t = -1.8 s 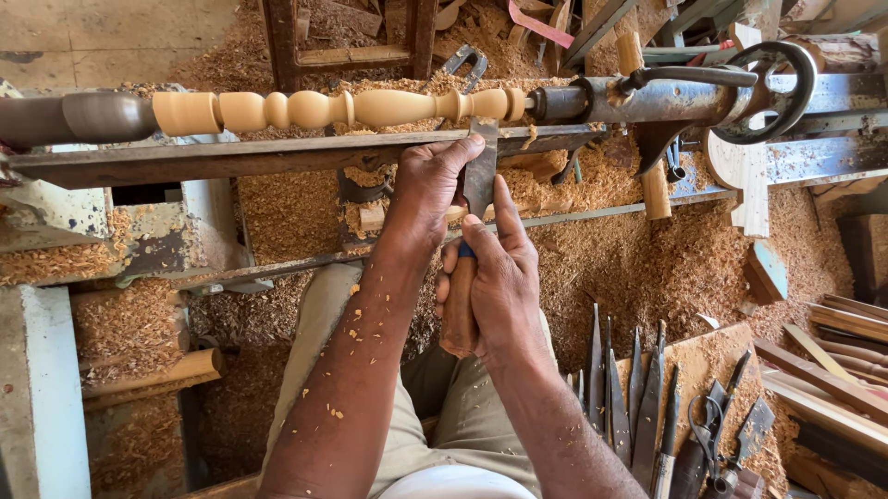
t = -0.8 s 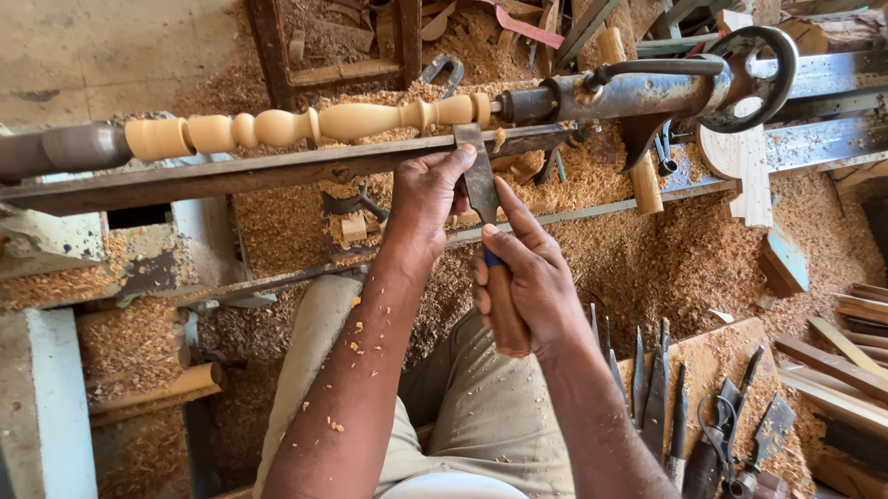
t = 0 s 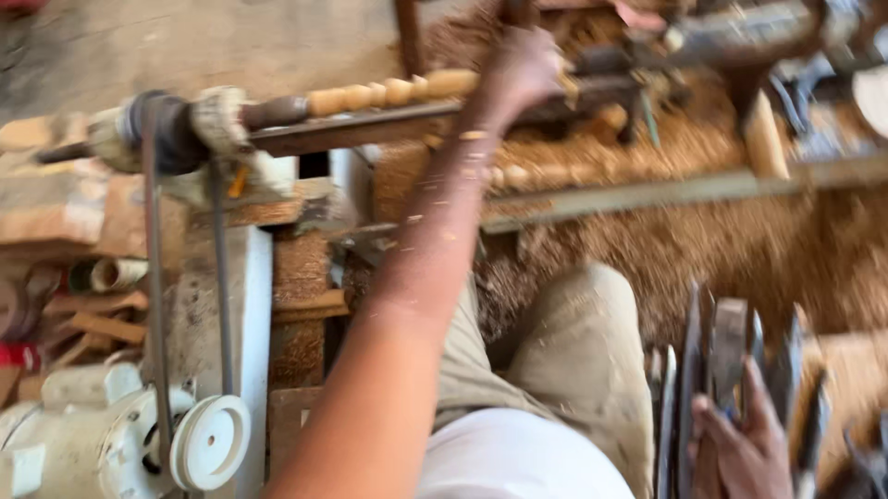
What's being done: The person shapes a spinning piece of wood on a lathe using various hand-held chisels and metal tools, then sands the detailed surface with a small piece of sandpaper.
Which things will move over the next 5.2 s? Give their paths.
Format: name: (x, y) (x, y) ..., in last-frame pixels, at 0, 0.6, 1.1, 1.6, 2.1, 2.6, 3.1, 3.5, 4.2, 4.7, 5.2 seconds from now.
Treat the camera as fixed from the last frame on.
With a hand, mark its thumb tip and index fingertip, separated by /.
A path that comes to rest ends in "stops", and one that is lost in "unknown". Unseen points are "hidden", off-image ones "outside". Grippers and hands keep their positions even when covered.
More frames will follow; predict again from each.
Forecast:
wide chisel with wooden handle and blue collar: (721, 405) (826, 486) (759, 474) (768, 482) stops
long flat steel turning tool with narrow tip: (704, 413) (704, 413) (704, 413) (694, 445) (704, 438) (631, 267) (612, 212) (630, 197) (642, 193) (639, 188) (622, 189)
left hand: (540, 64)/(535, 66) (599, 95)/(589, 95) unknown
right hand: (701, 404)/(742, 367) (815, 492)/(835, 473) (763, 472)/(786, 470) (691, 406)/(706, 399) (710, 401)/(710, 408) (614, 264)/(622, 224) (612, 233)/(603, 194) (617, 205)/(609, 178) (629, 200)/(614, 171) (627, 196)/(612, 167) (620, 207)/(605, 176)

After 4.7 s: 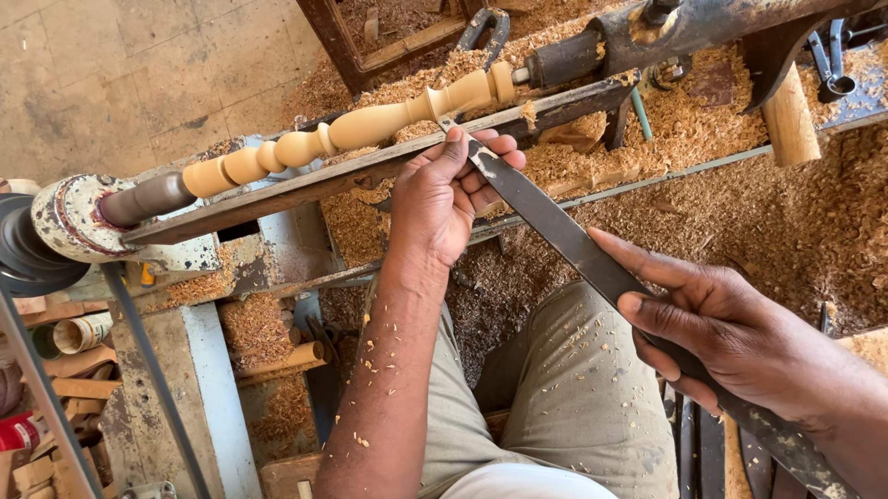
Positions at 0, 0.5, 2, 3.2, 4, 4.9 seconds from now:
long flat steel turning tool with narrow tip: (631, 299) (608, 307) (611, 290) (598, 298) (624, 273) (536, 340)
left hand: (453, 131)/(490, 136) (453, 128)/(493, 138) (461, 130)/(494, 141) (475, 128)/(501, 137) (471, 123)/(505, 135) (460, 119)/(493, 130)
right hand: (619, 301)/(594, 236) (612, 320)/(588, 255) (623, 318)/(595, 247) (596, 330)/(584, 252) (638, 307)/(617, 241) (487, 368)/(518, 283)

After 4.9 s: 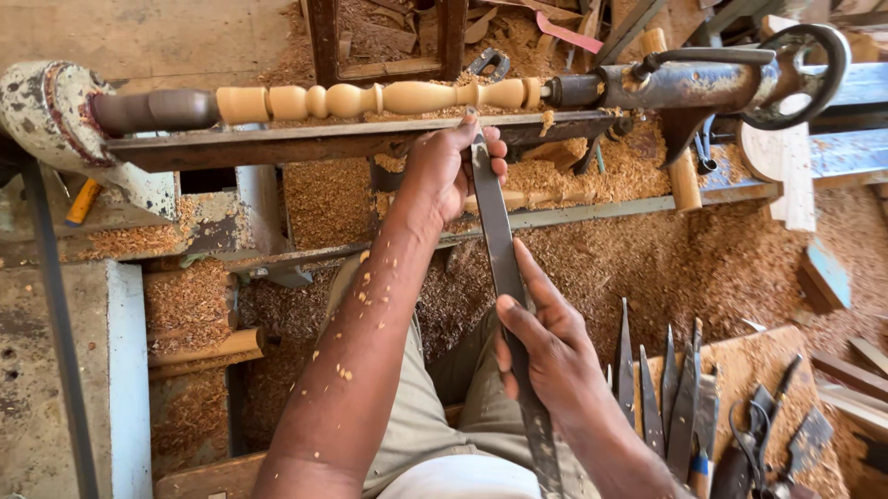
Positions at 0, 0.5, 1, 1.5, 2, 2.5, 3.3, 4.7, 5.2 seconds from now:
long flat steel turning tool with narrow tip: (513, 305) (481, 318) (507, 321) (557, 304) (578, 279) (530, 299) (506, 301) (494, 309) (492, 311)
left hand: (471, 116)/(494, 132) (488, 109)/(507, 127) (489, 109)/(505, 126) (479, 109)/(501, 123) (467, 112)/(496, 123) (474, 111)/(497, 127) (480, 111)/(498, 125) (472, 119)/(493, 136) (479, 125)/(499, 138)
right hand: (501, 303)/(518, 244) (454, 303)/(491, 247) (473, 307)/(503, 248) (531, 294)/(532, 235) (565, 279)/(553, 222) (518, 302)/(527, 241) (487, 305)/(512, 244) (485, 317)/(504, 260) (473, 320)/(504, 262)

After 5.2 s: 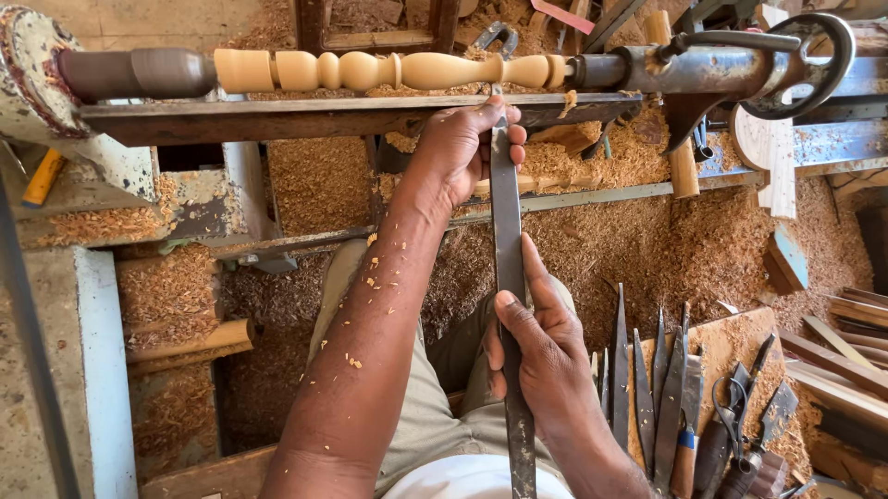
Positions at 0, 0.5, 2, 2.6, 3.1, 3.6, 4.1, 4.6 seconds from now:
long flat steel turning tool with narrow tip: (511, 291) (511, 291) (571, 259) (581, 256) (596, 258) (598, 253) stops
left hand: (496, 99)/(514, 115) (492, 93)/(511, 112) (471, 94)/(493, 112) (487, 102)/(505, 116) (481, 102)/(500, 118) stops
right hand: (504, 299)/(527, 241) (502, 299)/(523, 239) (577, 267)/(557, 215) (590, 272)/(567, 216) (603, 261)/(569, 210) (605, 257)/(569, 213) (610, 253)/(576, 210) (613, 252)/(574, 210)

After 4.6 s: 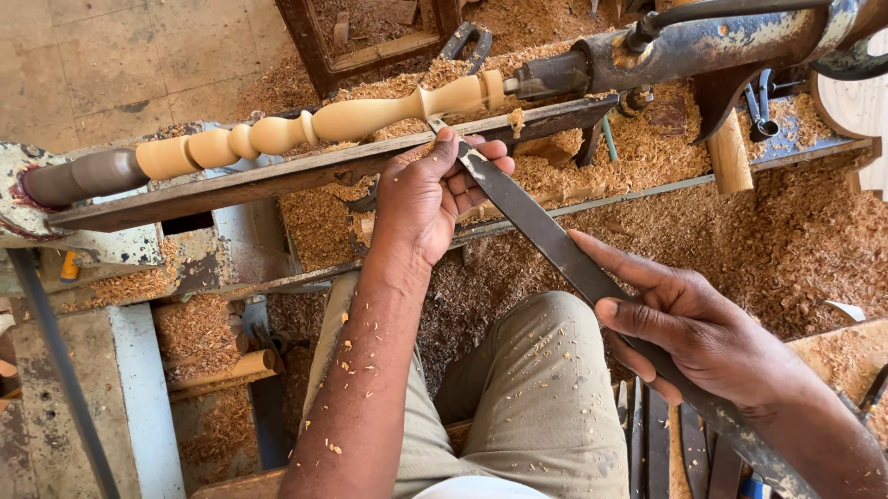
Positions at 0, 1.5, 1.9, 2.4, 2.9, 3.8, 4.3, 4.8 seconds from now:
long flat steel turning tool with narrow tip: (608, 298) (573, 320) (593, 342) (618, 360) (409, 366) (382, 365) (382, 358) (382, 357)
left hand: (444, 129)/(478, 141) (461, 130)/(486, 141) (479, 128)/(480, 126) (458, 44)/(449, 37) (291, 151)/(326, 157) (361, 112)/(379, 114) (373, 118)/(391, 115) (370, 118)/(387, 112)
right hand: (606, 305)/(573, 242) (574, 339)/(561, 263) (586, 380)/(602, 310) (608, 399)/(633, 345) (380, 394)/(388, 306) (295, 391)/(346, 304) stops

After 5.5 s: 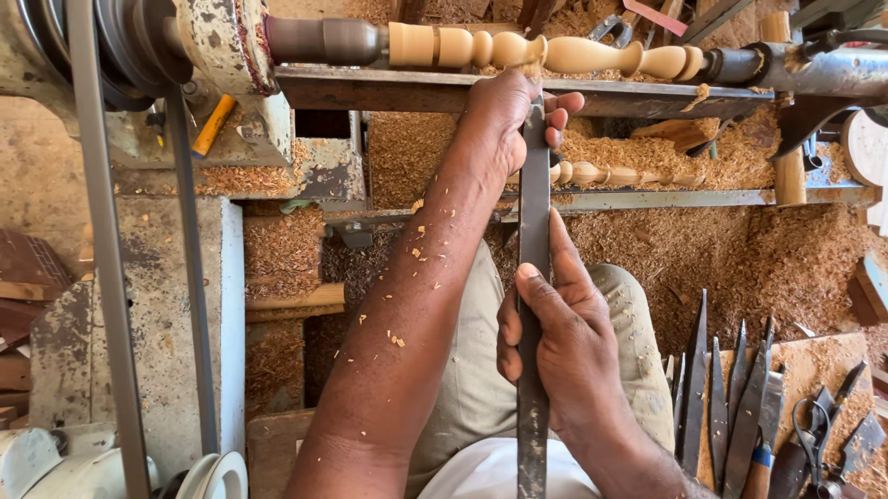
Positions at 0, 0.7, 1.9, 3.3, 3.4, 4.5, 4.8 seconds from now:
long flat steel turning tool with narrow tip: (533, 284) (555, 286) (559, 280) (525, 276) (544, 276) (514, 278) (502, 277)
left hand: (537, 87)/(548, 84) (526, 73)/(542, 82) (522, 75)/(539, 83) (517, 69)/(538, 86) (512, 70)/(538, 88) (518, 75)/(527, 83) (529, 77)/(536, 85)
right hand: (525, 272)/(548, 209) (552, 277)/(566, 214) (558, 273)/(567, 208) (522, 275)/(545, 216) (542, 274)/(555, 213) (517, 278)/(539, 216) (501, 277)/(531, 215)

